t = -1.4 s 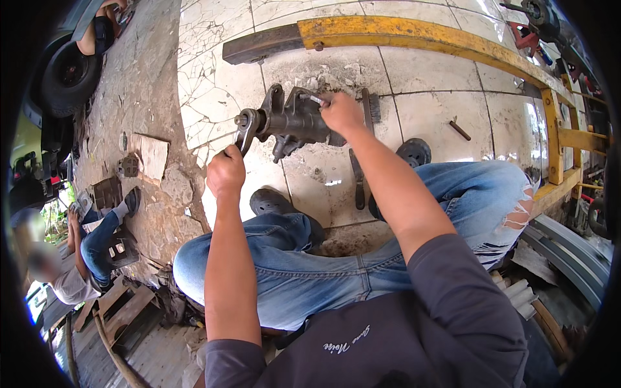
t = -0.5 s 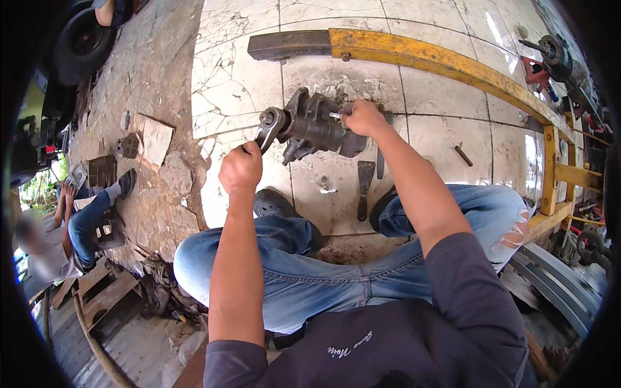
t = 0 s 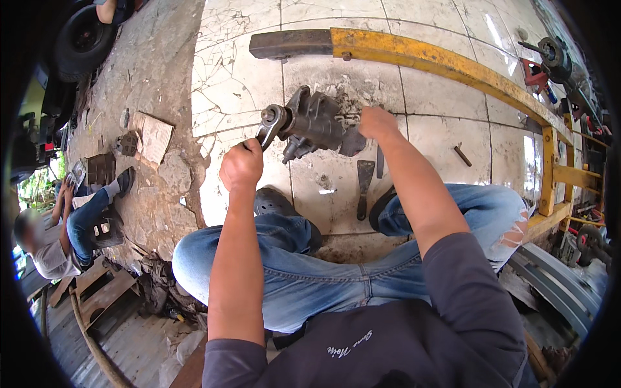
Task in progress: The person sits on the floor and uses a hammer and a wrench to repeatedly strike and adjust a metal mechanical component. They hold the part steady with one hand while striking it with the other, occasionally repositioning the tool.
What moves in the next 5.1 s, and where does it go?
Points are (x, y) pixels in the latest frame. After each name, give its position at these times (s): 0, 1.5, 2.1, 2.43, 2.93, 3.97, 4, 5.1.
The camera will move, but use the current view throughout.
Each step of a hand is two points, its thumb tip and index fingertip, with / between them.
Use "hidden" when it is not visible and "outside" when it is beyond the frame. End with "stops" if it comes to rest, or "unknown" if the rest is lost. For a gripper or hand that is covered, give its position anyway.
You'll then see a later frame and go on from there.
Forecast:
metal steering gearbox with arm: (310, 125) (299, 125) (296, 121) (299, 124) (296, 126) stops
slim silver metal tool: (353, 117) (353, 129) (324, 123) (333, 122) (319, 117) (331, 103) (330, 99) (335, 129)
left hand: (248, 140)/(245, 155) (234, 115)/(225, 121) (244, 120)/(225, 123) (247, 114)/(228, 118) (256, 113)/(237, 117) (260, 107)/(241, 113) stops
right hand: (357, 124)/(361, 118) (358, 137)/(357, 129) (336, 140)/(324, 126) (343, 130)/(335, 120) (333, 128)/(322, 119) (343, 112)/(342, 109) (343, 110)/(342, 106) (336, 124)/(330, 118)

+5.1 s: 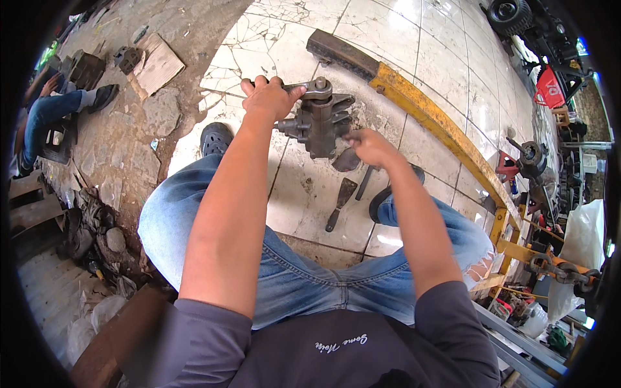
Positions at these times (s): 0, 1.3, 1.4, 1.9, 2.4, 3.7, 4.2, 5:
slim silver metal tool: (349, 141) (350, 113) (346, 120) (349, 122) (353, 122) (340, 131) (357, 154) (343, 135)
right hand: (354, 136)/(348, 129) (358, 124)/(349, 113) (354, 130)/(346, 118) (358, 129)/(351, 119) (360, 126)/(352, 118) (347, 139)/(341, 129) (355, 155)/(347, 148) (353, 146)/(348, 137)

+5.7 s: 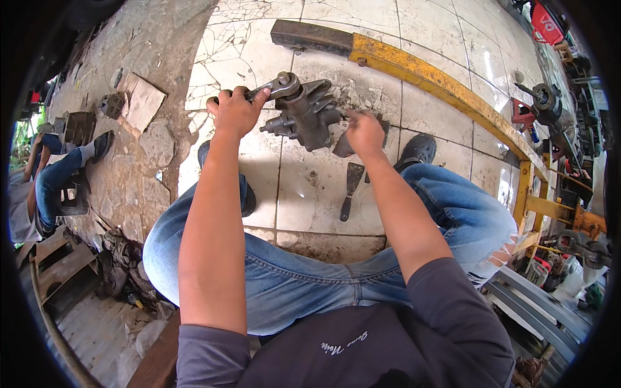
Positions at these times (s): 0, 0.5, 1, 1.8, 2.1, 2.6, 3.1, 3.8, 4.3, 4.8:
slim silver metal tool: (343, 113) (361, 121) (352, 121) (345, 103) (351, 119) (358, 122) (337, 130) (336, 153) (342, 118) (340, 137)
left hand: (268, 92)/(243, 92) (268, 94)/(242, 94) (268, 93)/(242, 93) (265, 94)/(241, 95) (267, 93)/(242, 94) (266, 94)/(241, 94) (268, 93)/(242, 93) (267, 93)/(242, 92) (273, 115)/(250, 131) (275, 113)/(253, 131)
right hand: (355, 123)/(351, 112) (357, 128)/(355, 117) (358, 129)/(355, 119) (346, 106)/(343, 99) (356, 119)/(351, 116) (360, 126)/(356, 121) (345, 140)/(342, 132) (345, 145)/(343, 139) (343, 129)/(341, 113) (340, 145)/(335, 129)

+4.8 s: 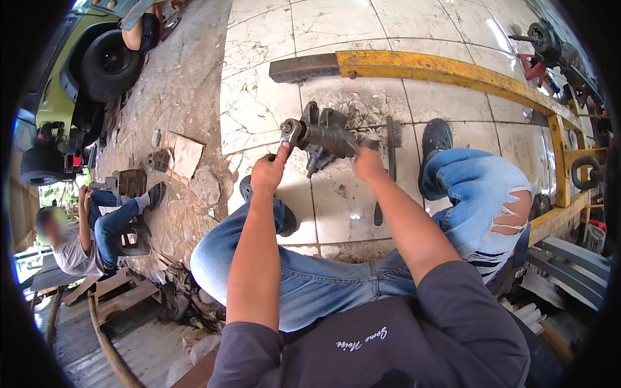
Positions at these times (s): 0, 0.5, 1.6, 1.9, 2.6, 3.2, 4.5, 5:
slim silver metal tool: (353, 148) (356, 153) (357, 143) (369, 154) (335, 127) (332, 125) (337, 114) (331, 111)
left hand: (287, 143)/(277, 162) (289, 142)/(284, 161) (293, 141)/(286, 162) (295, 138)/(286, 157) (297, 140)/(291, 159) (297, 140)/(291, 160) (296, 140)/(289, 159) (293, 141)/(284, 158)
right hand: (356, 156)/(348, 143) (356, 162)/(350, 145) (361, 154)/(354, 136) (370, 157)/(366, 143) (343, 136)/(337, 127) (342, 129)/(336, 122) (352, 126)/(338, 112) (344, 125)/(334, 110)

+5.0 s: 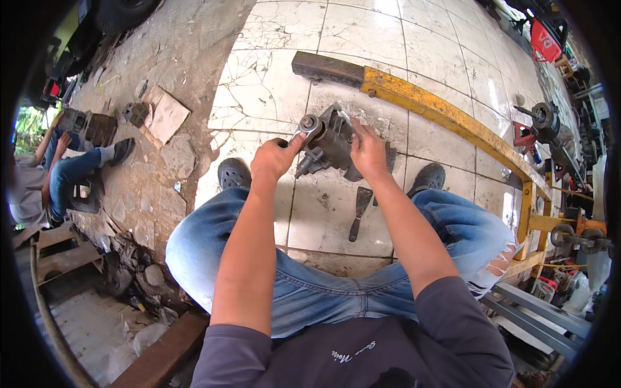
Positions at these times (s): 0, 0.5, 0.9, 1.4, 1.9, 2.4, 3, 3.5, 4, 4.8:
slim silver metal tool: (347, 120) (350, 133) (348, 132) (360, 161) (364, 174) (375, 182) (402, 171) (407, 165) (400, 169) (400, 169)
wire brush: (390, 160) (390, 160) (390, 160) (390, 160) (390, 160) (390, 160) (390, 160) (390, 160) (396, 154) (378, 121)
left hand: (304, 136)/(283, 150) (301, 137)/(281, 151) (301, 135)/(282, 150) (298, 135)/(278, 152) (299, 136)/(281, 153) (305, 140)/(287, 154) (302, 148)/(280, 155) (301, 152)/(279, 160) (309, 156)/(286, 166) (299, 142)/(287, 154)
right hand: (355, 138)/(351, 120) (358, 152)/(350, 135) (352, 150)/(346, 129) (360, 176)/(350, 161) (366, 188)/(357, 175) (372, 198)/(370, 184) (391, 184)/(401, 175) (396, 181)/(402, 174) (375, 182)/(384, 183) (360, 150)/(357, 154)

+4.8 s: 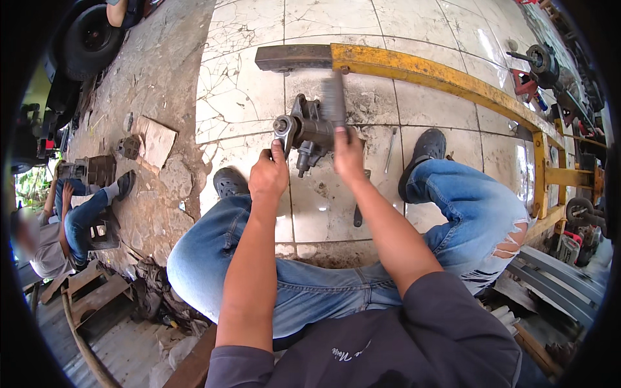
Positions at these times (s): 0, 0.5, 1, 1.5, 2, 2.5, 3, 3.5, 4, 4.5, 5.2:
metal steering gearbox with arm: (310, 131) (305, 132) (306, 133) (304, 135) (306, 134) (308, 135) (306, 133) (297, 136) stops
wire brush: (337, 105) (321, 115) (344, 150) (346, 139) (301, 106) (274, 91) (274, 93) (262, 101) (234, 113) (238, 115) (261, 95)
left hand: (275, 142)/(270, 154) (278, 140)/(275, 159) (279, 139)/(280, 159) (279, 140)/(282, 159) (278, 139)/(283, 160) (280, 138)/(286, 161) (281, 140)/(287, 162) (267, 131)/(264, 152) (265, 129)/(262, 147) stops
right hand: (343, 133)/(344, 137) (335, 139)/(340, 141) (350, 145)/(361, 151) (365, 140)/(371, 149) (338, 116)/(349, 114) (316, 92)/(332, 76) (325, 93)/(333, 76) (326, 93)/(322, 71) (301, 111)/(289, 92) (319, 117)/(302, 93) (339, 98)/(324, 77)

